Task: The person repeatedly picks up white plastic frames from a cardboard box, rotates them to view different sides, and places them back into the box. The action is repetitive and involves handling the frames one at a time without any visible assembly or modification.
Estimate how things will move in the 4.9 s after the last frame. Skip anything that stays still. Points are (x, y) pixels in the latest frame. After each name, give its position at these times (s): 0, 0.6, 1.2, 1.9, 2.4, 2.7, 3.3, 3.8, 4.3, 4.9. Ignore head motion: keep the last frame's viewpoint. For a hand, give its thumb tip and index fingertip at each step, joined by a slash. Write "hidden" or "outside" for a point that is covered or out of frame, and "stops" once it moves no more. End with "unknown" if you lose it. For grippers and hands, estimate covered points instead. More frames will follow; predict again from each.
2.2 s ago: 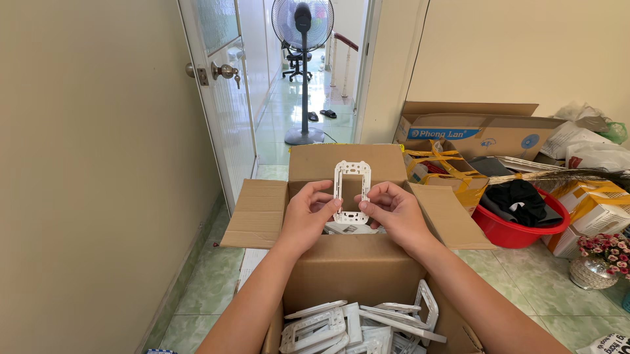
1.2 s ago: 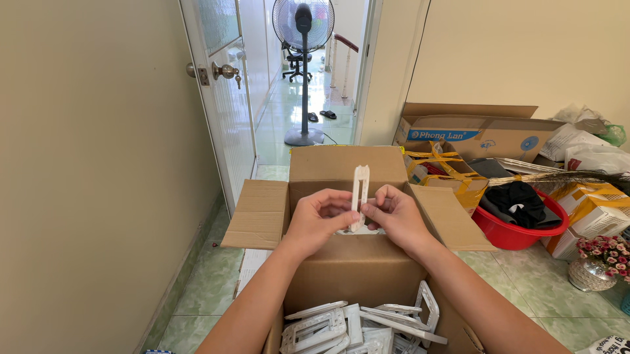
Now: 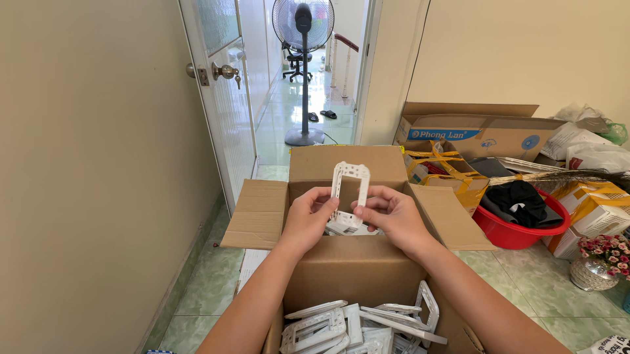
white plastic mounting frame with one large opening: (348, 194) (357, 197) (351, 196) (352, 195) (349, 199) (348, 206) (349, 196) (353, 207) (350, 196) (347, 203)
left hand: (336, 200)/(336, 192) (330, 185)/(340, 192) (341, 199)/(337, 185) (341, 201)/(340, 191) (338, 196)/(328, 184) (335, 197)/(330, 195) (341, 199)/(332, 188) (361, 222)/(349, 199) (344, 201)/(335, 187) (342, 205)/(340, 191)
right hand: (353, 212)/(359, 196) (365, 201)/(361, 192) (358, 206)/(369, 186) (358, 204)/(360, 193) (360, 199)/(362, 189) (359, 201)/(363, 189) (358, 201)/(362, 189) (352, 212)/(348, 202) (360, 202)/(361, 196) (350, 221)/(355, 208)

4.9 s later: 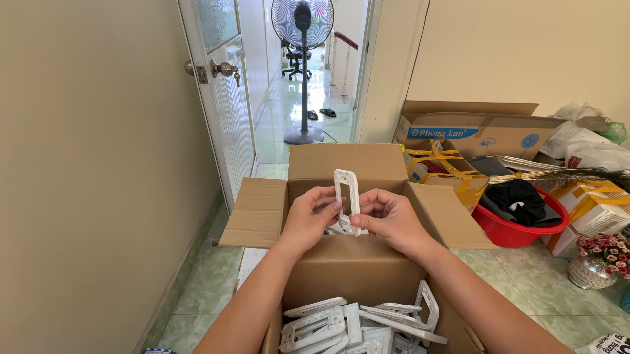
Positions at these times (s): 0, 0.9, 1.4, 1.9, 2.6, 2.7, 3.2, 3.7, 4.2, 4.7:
left hand: (342, 204)/(340, 189) (341, 202)/(338, 197) (340, 202)/(333, 192) (342, 203)/(339, 192) (339, 195)/(329, 189) (338, 193)/(328, 189) (338, 192)/(330, 188) (354, 211)/(344, 194) (341, 199)/(336, 188) (337, 200)/(332, 197)
right hand: (350, 220)/(355, 206) (363, 199)/(364, 201) (359, 209)/(362, 194) (358, 207)/(368, 195) (363, 200)/(359, 193) (362, 200)/(357, 194) (359, 205)/(359, 194) (358, 210)/(371, 204) (361, 205)/(376, 199) (359, 202)/(369, 196)

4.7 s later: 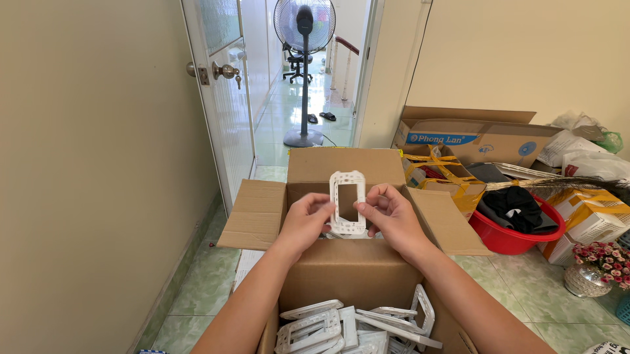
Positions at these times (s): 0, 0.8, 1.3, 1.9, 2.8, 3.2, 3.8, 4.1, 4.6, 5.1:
white plastic mounting frame with one large opening: (348, 203) (339, 227) (339, 227) hidden hidden hidden hidden hidden hidden hidden
white plastic cover plate with two openings: (398, 330) (398, 330) (385, 317) (354, 192) (346, 205) stops
left hand: (336, 203)/(331, 200) (329, 206)/(321, 203) (329, 208)/(328, 208) (333, 201)/(345, 206) stops
right hand: (358, 206)/(367, 200) (352, 223)/(347, 221) (400, 323)/(386, 316) (363, 200)/(361, 196) (350, 214)/(351, 215) stops

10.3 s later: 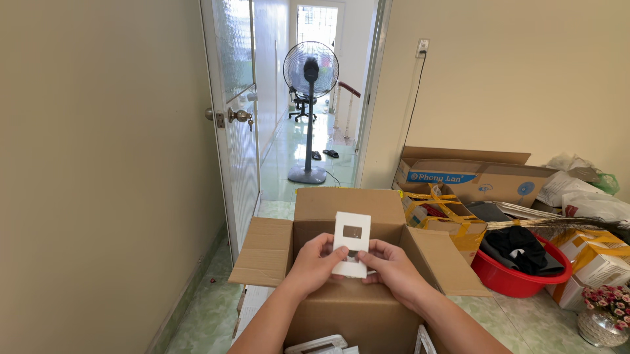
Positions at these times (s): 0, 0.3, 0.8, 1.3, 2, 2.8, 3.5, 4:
left hand: (346, 249)/(346, 249) (344, 251)/(346, 247) (344, 246)/(347, 239) (345, 239)/(335, 227) (348, 244)/(337, 225) (354, 247)/(346, 229) (345, 243)/(342, 232) (345, 241)/(341, 238)
right hand: (359, 253)/(354, 251) (364, 251)/(360, 239) (364, 248)/(363, 240) (367, 243)/(371, 230) (364, 246)/(371, 233) (364, 247)/(364, 233) (354, 256)/(357, 240) (362, 240)/(363, 238)

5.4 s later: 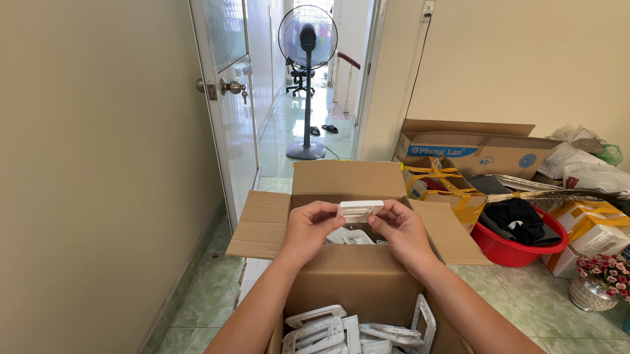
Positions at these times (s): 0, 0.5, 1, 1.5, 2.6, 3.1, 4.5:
white plastic cover plate with two openings: (359, 210) (355, 208) (355, 218) (355, 207) (355, 207) (349, 217) (348, 235)
left hand: (345, 219)/(343, 208) (346, 218)/(337, 197) (342, 205)/(343, 209) (346, 212)/(337, 197) (341, 220)/(341, 202) (344, 223)/(346, 210) (326, 214)/(323, 211)
right hand: (367, 217)/(370, 212) (369, 214)/(375, 204) (370, 212)/(362, 211) (370, 215)/(378, 211) (369, 217)/(381, 216) (354, 233)/(372, 223) (340, 314)/(339, 313)

